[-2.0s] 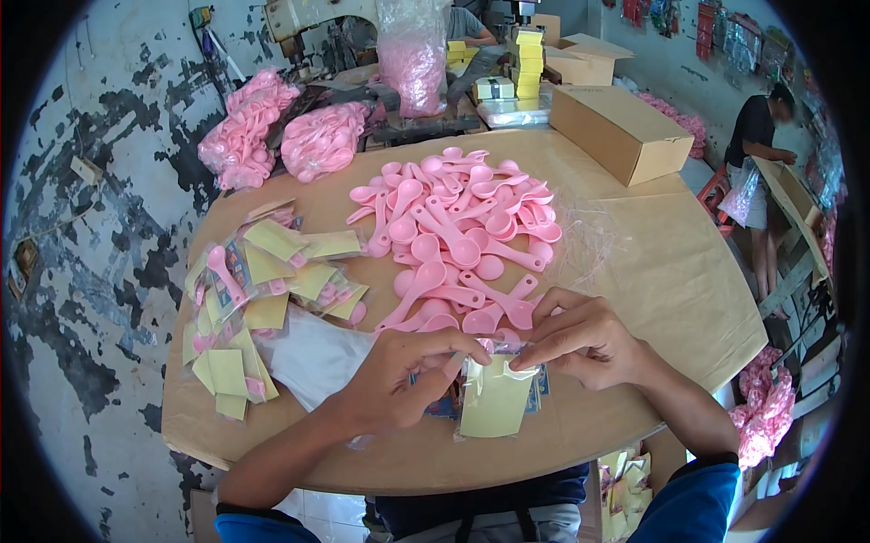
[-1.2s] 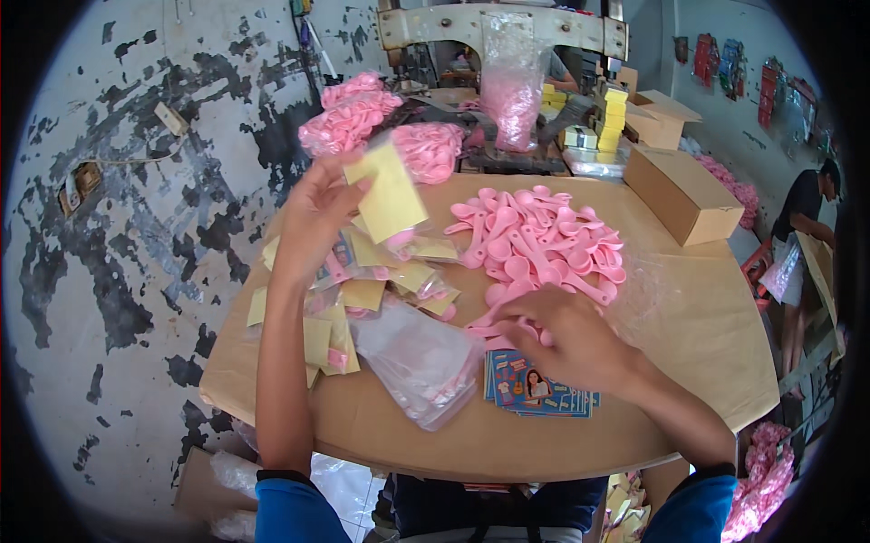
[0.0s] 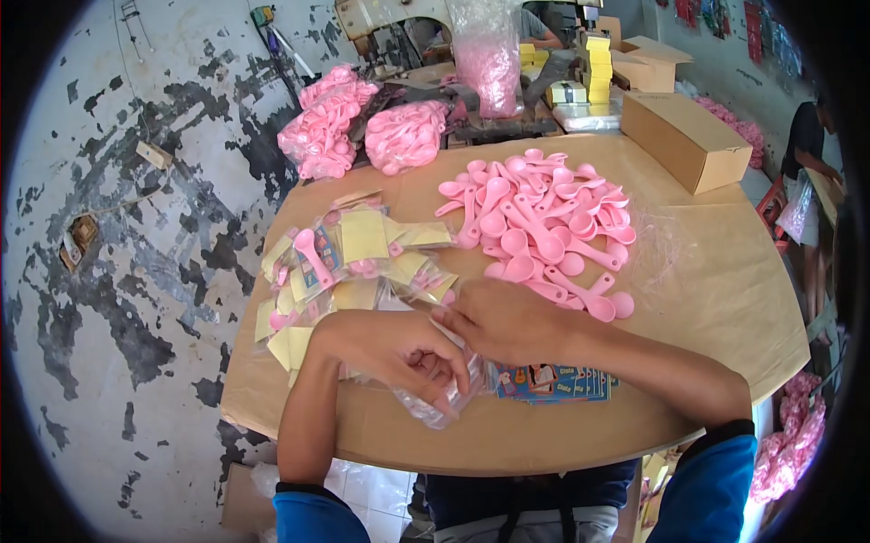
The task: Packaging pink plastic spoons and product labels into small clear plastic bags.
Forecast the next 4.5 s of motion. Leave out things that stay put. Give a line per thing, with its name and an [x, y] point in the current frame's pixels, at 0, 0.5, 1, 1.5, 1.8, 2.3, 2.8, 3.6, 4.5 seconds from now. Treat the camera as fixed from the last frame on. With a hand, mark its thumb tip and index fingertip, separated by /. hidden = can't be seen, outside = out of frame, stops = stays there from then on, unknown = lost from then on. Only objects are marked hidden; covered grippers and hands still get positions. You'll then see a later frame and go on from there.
small clear plastic bag: [442, 356] [472, 272] [445, 263] [438, 247] [473, 280] [458, 303] [428, 248] [435, 256] [484, 283]
blue label card with yellow back: [533, 380] [533, 380] [526, 320] [518, 283] [502, 286] [445, 300] [393, 251] [400, 255] [445, 289]
pink plastic spoon: hidden hidden hidden hidden hidden hidden hidden [617, 211] [537, 271]
left hand: [441, 404]/[454, 387] [465, 253]/[493, 254] [448, 254]/[454, 240] [465, 260]/[464, 237] [492, 292]/[490, 263] [502, 324]/[498, 276] [436, 254]/[408, 213] [447, 258]/[422, 212] [460, 282]/[480, 247]
right hand: [448, 308]/[464, 318] [521, 317]/[522, 310] [544, 320]/[542, 303] [536, 288]/[527, 287] [528, 297]/[520, 294] [528, 299]/[513, 302] [533, 226]/[544, 220] [597, 225]/[595, 236] [578, 262]/[556, 254]

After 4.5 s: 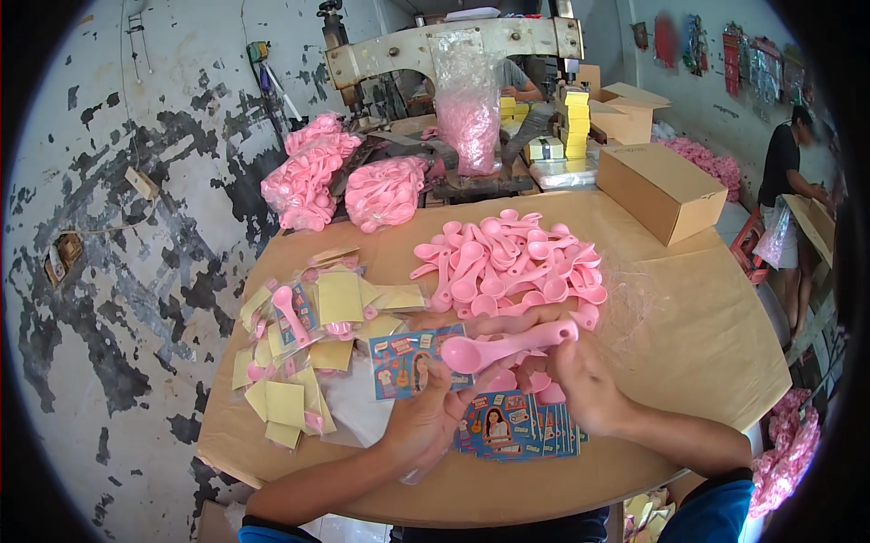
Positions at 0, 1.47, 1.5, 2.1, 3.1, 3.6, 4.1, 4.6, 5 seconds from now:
small clear plastic bag: [455, 356] [508, 446] [509, 450] [500, 425] [511, 419] [516, 426] [515, 426] [522, 401] [364, 284]
blue label card with yellow back: [417, 361] [518, 463] [518, 466] [503, 447] [511, 432] [514, 436] [514, 438] [521, 411] [361, 281]
pink plastic spoon: [506, 346] [511, 422] [511, 423] [495, 400] [502, 387] [511, 391] [513, 389] [499, 372] [462, 342]
left hand: [431, 355]/[453, 316] [497, 386]/[509, 362] [497, 388]/[509, 364] [479, 362]/[495, 343] [495, 375]/[506, 361] [492, 384]/[510, 381] [508, 405]/[505, 391] [386, 315]/[377, 306] [370, 329]/[361, 345]
right hand: [546, 338]/[526, 329] [532, 370]/[534, 355] [530, 372]/[532, 357] [670, 287]/[669, 288] [544, 372]/[529, 357] [564, 389]/[539, 384] [574, 394]/[546, 397] [516, 378]/[512, 368] [439, 401]/[445, 381]

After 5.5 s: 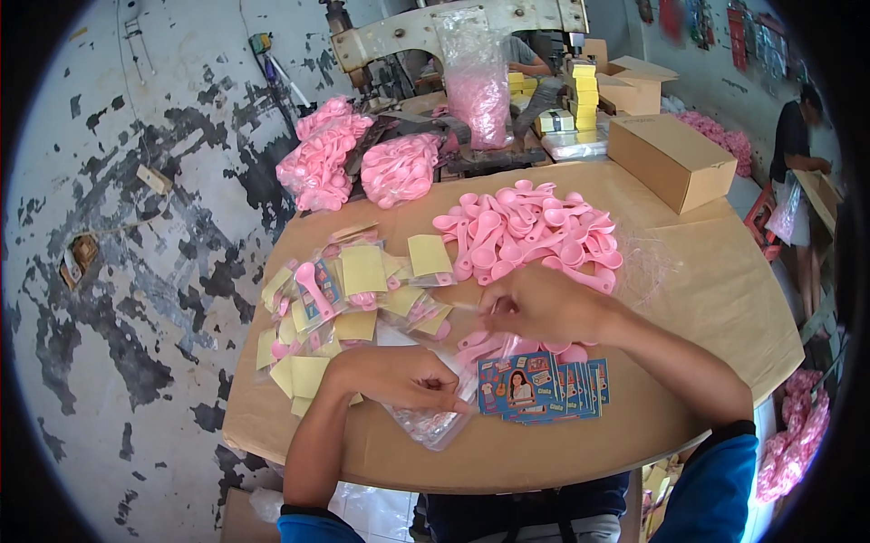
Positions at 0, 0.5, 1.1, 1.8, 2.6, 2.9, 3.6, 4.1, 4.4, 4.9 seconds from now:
small clear plastic bag: [455, 326] [451, 293] [427, 290] [424, 293] [469, 327] [463, 322] [458, 303] [463, 306] [447, 299] [460, 322]
blue label card with yellow back: [517, 384] [519, 381] [536, 279] [530, 299] [510, 331] [492, 341] [421, 307] [428, 310] [417, 301] [436, 325]
pink plastic spoon: hidden hidden hidden hidden hidden hidden hidden [604, 257] [558, 286] [520, 317]
left hand: [460, 405]/[425, 407] [461, 288]/[469, 270] [452, 280]/[457, 267] [460, 286]/[467, 269] [501, 321]/[507, 311] [513, 338]/[514, 293] [477, 324]/[454, 267] [483, 320]/[467, 280] [467, 311]/[451, 262] [489, 321]/[502, 297]
right hand: [491, 320]/[493, 314] [534, 375]/[538, 346] [548, 293]/[536, 292] [542, 303]/[530, 298] [530, 338]/[520, 330] [518, 342]/[507, 334] [583, 274]/[581, 262] [604, 260]/[604, 251] [587, 281]/[581, 281] [549, 327]/[542, 301]

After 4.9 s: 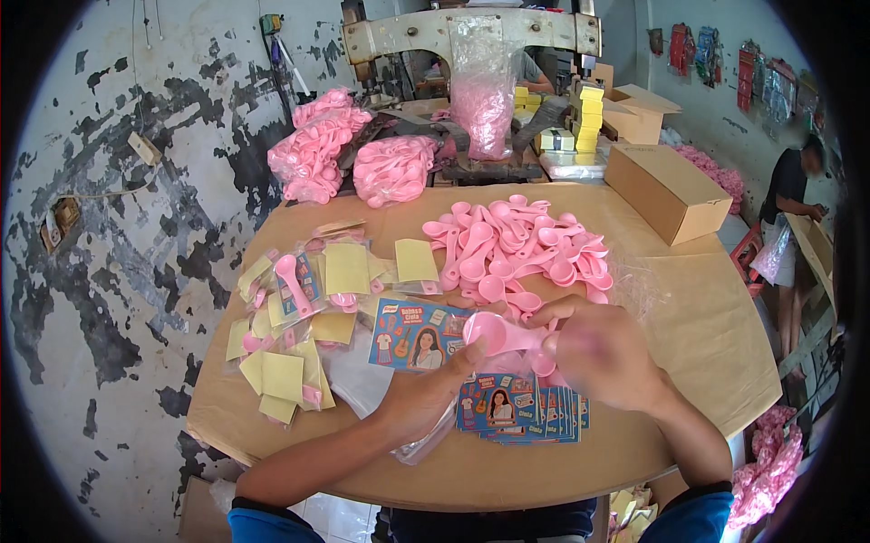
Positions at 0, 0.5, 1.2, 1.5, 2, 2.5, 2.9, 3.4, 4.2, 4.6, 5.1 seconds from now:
small clear plastic bag: [449, 337] [460, 333] [574, 329] [528, 393] [520, 402] [509, 437] [512, 441] [511, 406] [508, 401] [521, 406] [526, 409]
blue label card with yellow back: [420, 337] [441, 329] [506, 394] [535, 421] [518, 439] [502, 459] [503, 462] [508, 435] [503, 432] [524, 433] [526, 428]
pink plastic spoon: [510, 337] [516, 346] [565, 328] [513, 368] [513, 387] [514, 411] [515, 417] [505, 383] [501, 387] [515, 384] [519, 392]
left hand: [477, 337]/[490, 313] [464, 329]/[465, 311] [522, 380]/[512, 314] [531, 426]/[544, 400] [504, 368]/[521, 356] [506, 389]/[506, 339] [502, 396]/[516, 346] [498, 364]/[513, 358] [485, 364]/[504, 351] [496, 371]/[512, 352] [506, 371]/[521, 348]
right hand: [540, 349]/[534, 322] [555, 353]/[539, 346] [600, 326]/[592, 319] [571, 339]/[574, 286] [545, 348]/[548, 313] [537, 367]/[538, 348] [539, 372]/[556, 355] [669, 267]/[660, 260] [623, 295]/[618, 284] [534, 402]/[522, 374] [540, 396]/[525, 370]

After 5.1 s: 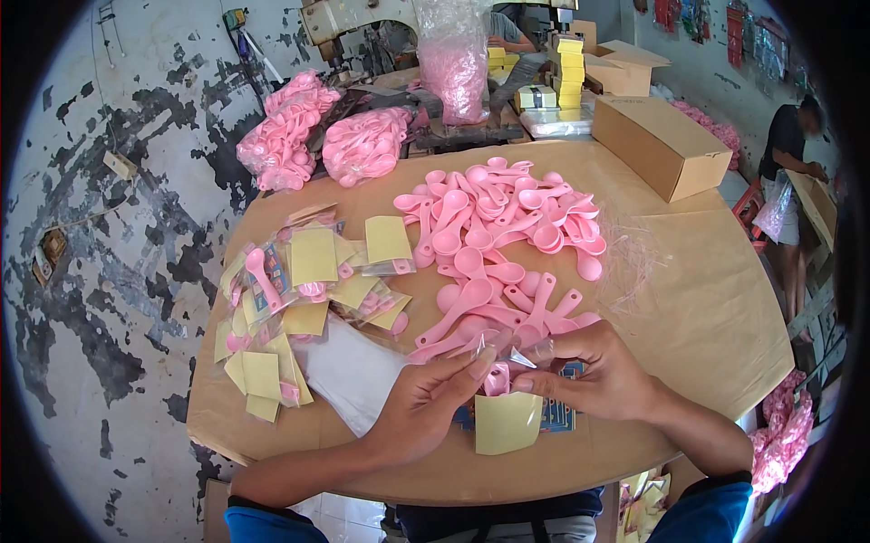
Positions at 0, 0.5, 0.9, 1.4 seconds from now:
left hand: [481, 359]/[501, 330] [479, 359]/[501, 332] [473, 371]/[502, 364] [474, 377]/[503, 361]
right hand: [522, 386]/[502, 358] [535, 348]/[518, 335] [565, 363]/[539, 364] [565, 376]/[535, 383]

